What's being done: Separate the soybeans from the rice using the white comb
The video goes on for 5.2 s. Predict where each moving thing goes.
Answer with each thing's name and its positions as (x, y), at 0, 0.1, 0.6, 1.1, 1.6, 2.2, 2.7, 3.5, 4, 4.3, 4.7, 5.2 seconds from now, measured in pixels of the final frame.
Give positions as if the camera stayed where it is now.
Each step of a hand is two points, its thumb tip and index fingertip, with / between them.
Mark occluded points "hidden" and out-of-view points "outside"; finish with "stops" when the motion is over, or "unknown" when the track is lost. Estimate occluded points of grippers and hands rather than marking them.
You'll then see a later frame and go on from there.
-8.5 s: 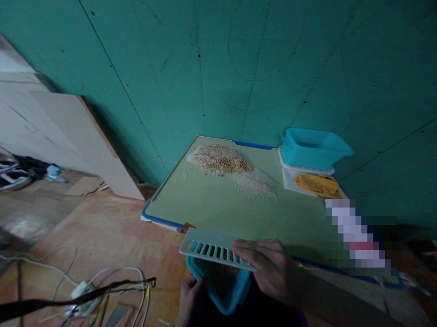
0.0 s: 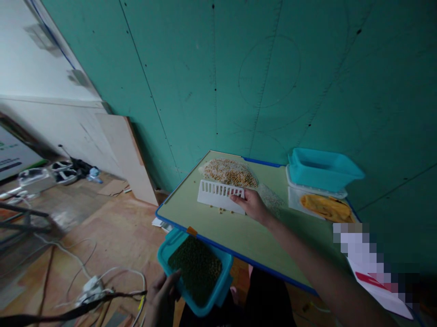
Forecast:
white slotted plastic comb: (222, 196) (221, 196) (228, 200) (248, 218) (234, 238) (231, 194) (225, 198) (223, 205) (218, 211) (215, 223) (209, 235) (205, 201)
blue plastic container of beans: (195, 271) (196, 271) (197, 270) (200, 271) (200, 268) (198, 267) (195, 266) (195, 267) (194, 266) (193, 265) (192, 265) (179, 258)
left hand: (179, 271)/(178, 279) (181, 271)/(179, 277) (181, 271)/(182, 274) (187, 269)/(186, 273) (186, 265)/(186, 267) (182, 262)/(181, 274) (180, 262)/(177, 275) (180, 263)/(176, 276) (179, 262)/(178, 273) (177, 263)/(178, 272) (175, 264)/(176, 271) (164, 257)/(164, 263)
right hand: (230, 196)/(229, 196) (230, 197)/(228, 196) (236, 201)/(235, 202) (259, 224)/(255, 220) (247, 247)/(239, 240) (240, 197)/(239, 195) (233, 199)/(232, 200) (232, 206)/(230, 208) (228, 212)/(227, 215) (227, 228)/(221, 225) (222, 240)/(214, 236) (213, 205)/(211, 203)

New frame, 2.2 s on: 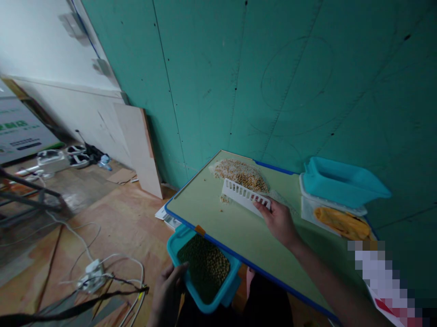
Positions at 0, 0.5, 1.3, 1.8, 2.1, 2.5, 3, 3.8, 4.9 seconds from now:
white slotted plastic comb: (245, 197) (238, 201) (236, 208) (230, 213) (227, 226) (221, 237) (218, 202) (271, 216) (215, 243)
blue plastic container of beans: (204, 268) (202, 266) (202, 267) (201, 266) (200, 265) (199, 264) (186, 255) (191, 261) (198, 266)
left hand: (189, 261)/(187, 272) (187, 261)/(184, 273) (188, 262)/(182, 274) (187, 260)/(184, 271) (184, 261)/(184, 269) (183, 262)/(183, 269) (172, 253)/(171, 259) (177, 257)/(176, 263) (181, 261)/(179, 268)
right hand: (255, 202)/(252, 199) (247, 203)/(245, 204) (246, 210)/(243, 212) (242, 216)/(239, 218) (240, 232)/(233, 229) (235, 245)/(226, 239) (227, 207)/(223, 204) (279, 225)/(278, 223) (232, 262)/(218, 247)

